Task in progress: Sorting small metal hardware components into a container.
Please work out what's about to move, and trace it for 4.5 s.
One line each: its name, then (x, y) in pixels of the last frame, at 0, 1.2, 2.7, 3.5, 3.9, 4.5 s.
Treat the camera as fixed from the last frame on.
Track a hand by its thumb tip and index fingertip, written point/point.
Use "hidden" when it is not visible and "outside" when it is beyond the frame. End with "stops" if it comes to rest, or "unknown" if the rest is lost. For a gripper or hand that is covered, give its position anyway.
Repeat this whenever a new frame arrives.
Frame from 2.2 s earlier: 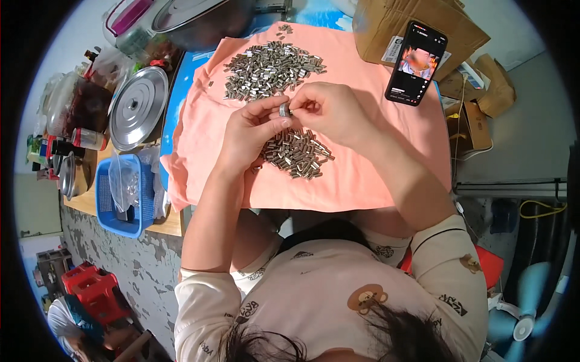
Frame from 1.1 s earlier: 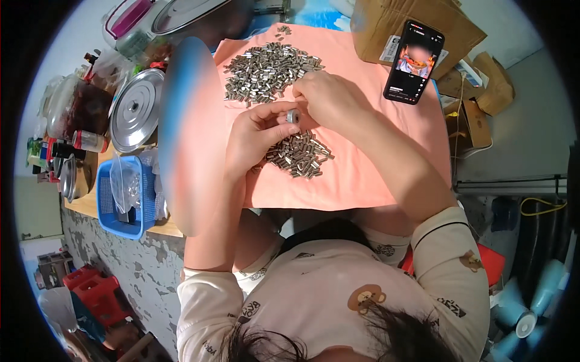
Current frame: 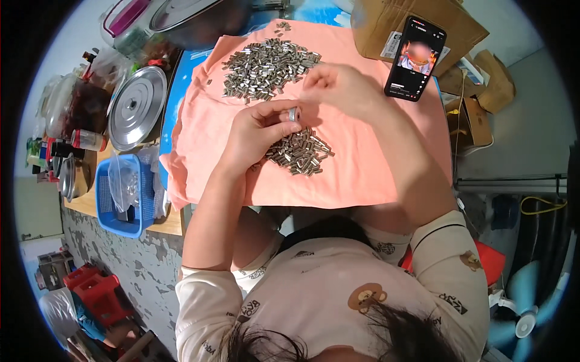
small metal ring gauge: (294, 114) (281, 106) (283, 106) (292, 112) (284, 106) (282, 107)
left hand: (296, 124)/(296, 103) (285, 114)/(283, 95) (286, 115)/(285, 95) (294, 123)/(294, 103) (287, 115)/(287, 96) (286, 114)/(285, 96)
right hand: (303, 92)/(304, 89) (293, 109)/(298, 105) (297, 103)/(294, 102) (301, 81)/(303, 78) (306, 95)/(306, 92) (294, 111)/(299, 108)

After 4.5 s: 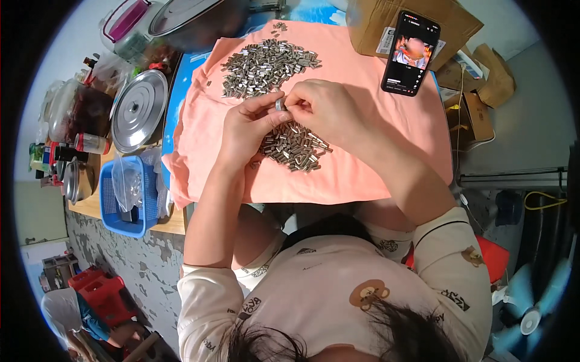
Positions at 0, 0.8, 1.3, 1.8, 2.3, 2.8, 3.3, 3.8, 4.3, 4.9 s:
small metal ring gauge: (280, 106) (290, 113) (284, 106) (279, 107) (290, 113) (282, 102) (279, 104) (282, 107) (281, 104) (291, 115)
small metal pin: hidden hidden hidden hidden (292, 80) (290, 98) (285, 105) (288, 109) hidden hidden
left hand: (284, 113)/(283, 95) (294, 122)/(294, 103) (287, 115)/(286, 96) (284, 114)/(282, 96) (293, 123)/(293, 102) (284, 111)/(283, 93) (283, 113)/(281, 94) (285, 114)/(284, 96) (286, 114)/(283, 90) (295, 124)/(297, 103)
right hand: (292, 109)/(297, 107) (311, 71)/(308, 66) (309, 92)/(308, 90) (292, 108)/(297, 105) (299, 82)/(296, 79) (297, 99)/(298, 96) (291, 107)/(295, 103) (293, 106)/(297, 106) (287, 78)/(285, 70) (290, 79)/(288, 76)

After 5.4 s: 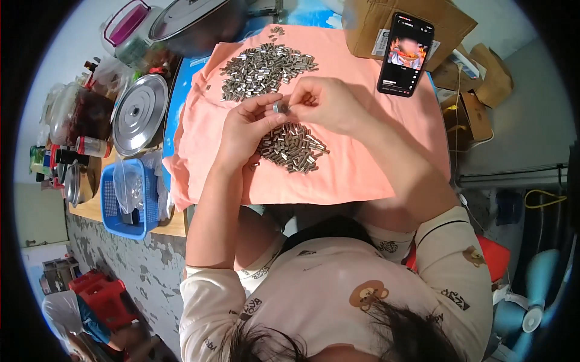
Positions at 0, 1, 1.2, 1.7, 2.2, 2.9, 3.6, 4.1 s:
small metal ring gauge: (279, 108) (289, 118) (288, 116) (279, 108) (281, 111) (286, 112) (281, 109) (284, 114)
left hand: (282, 116)/(281, 98) (291, 127)/(292, 107) (291, 126)/(292, 105) (284, 116)/(283, 98) (285, 119)/(284, 102) (289, 121)/(288, 103) (286, 117)/(283, 100) (290, 122)/(290, 104)
right hand: (294, 108)/(294, 105) (296, 82)/(295, 80) (292, 82)/(290, 83) (292, 108)/(290, 106) (291, 113)/(296, 111) (296, 83)/(295, 79) (291, 111)/(292, 107) (296, 108)/(296, 103)

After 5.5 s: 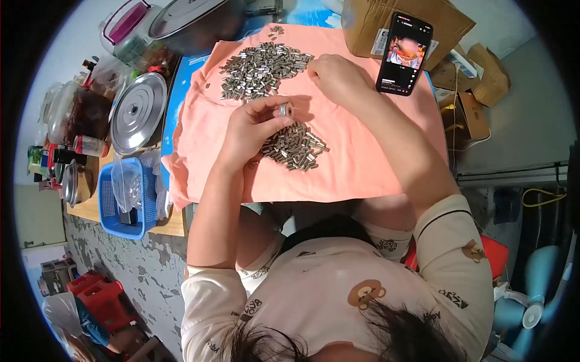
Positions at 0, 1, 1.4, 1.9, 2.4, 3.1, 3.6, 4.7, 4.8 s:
right hand: (317, 75)/(315, 73) (291, 107)/(293, 105) (295, 108)/(296, 105) (306, 73)/(306, 70) (293, 108)/(292, 106) (297, 94)/(297, 88) (296, 92)/(297, 92) (292, 78)/(289, 74) (293, 79)/(290, 75)

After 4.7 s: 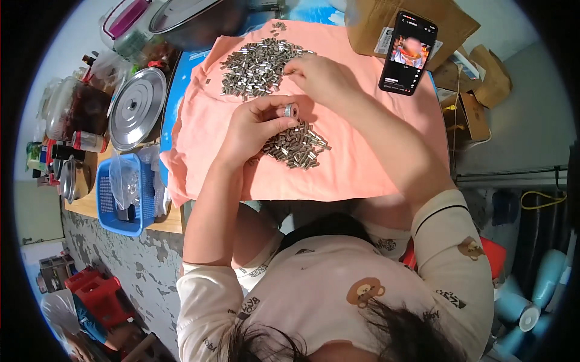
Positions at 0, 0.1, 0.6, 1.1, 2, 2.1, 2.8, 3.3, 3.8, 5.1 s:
small metal ring gauge: (291, 111) (289, 109) (282, 103) (289, 109) (285, 103) (284, 102) (286, 107) (288, 107) (280, 102) (284, 102)
left hand: (295, 120)/(296, 100) (294, 118)/(294, 99) (288, 112)/(287, 94) (291, 117)/(291, 98) (289, 112)/(288, 94) (286, 111)/(285, 92) (290, 117)/(290, 98) (291, 117)/(292, 98) (284, 111)/(283, 92) (288, 112)/(287, 93)
right hand: (293, 75)/(291, 70) (294, 75)/(291, 71) (296, 105)/(293, 105) (297, 108)/(298, 106) (308, 88)/(308, 85) (300, 98)/(301, 96) (297, 104)/(299, 103) (295, 70)/(294, 66) (292, 103)/(291, 101) (301, 100)/(303, 98)

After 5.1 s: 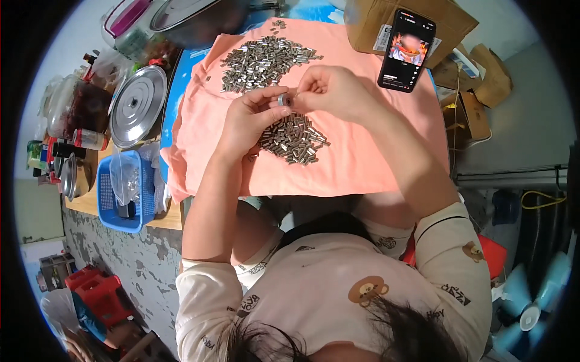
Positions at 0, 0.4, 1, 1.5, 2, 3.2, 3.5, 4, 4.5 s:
small metal ring gauge: (284, 100) (283, 102) (284, 105) (298, 118) (285, 100) (292, 109) (293, 111) (286, 103) (285, 104)
left hand: (288, 109)/(287, 91) (288, 111)/(287, 93) (289, 114)/(290, 94) (300, 129)/(302, 109) (288, 109)/(288, 91) unknown
right hand: (300, 97)/(302, 95) (294, 107)/(297, 103) (295, 106)/(299, 103) (279, 86)/(281, 83) (303, 96)/(297, 93) (287, 82)/(287, 80) (291, 88)/(293, 86) (298, 101)/(296, 99) (296, 104)/(300, 103)

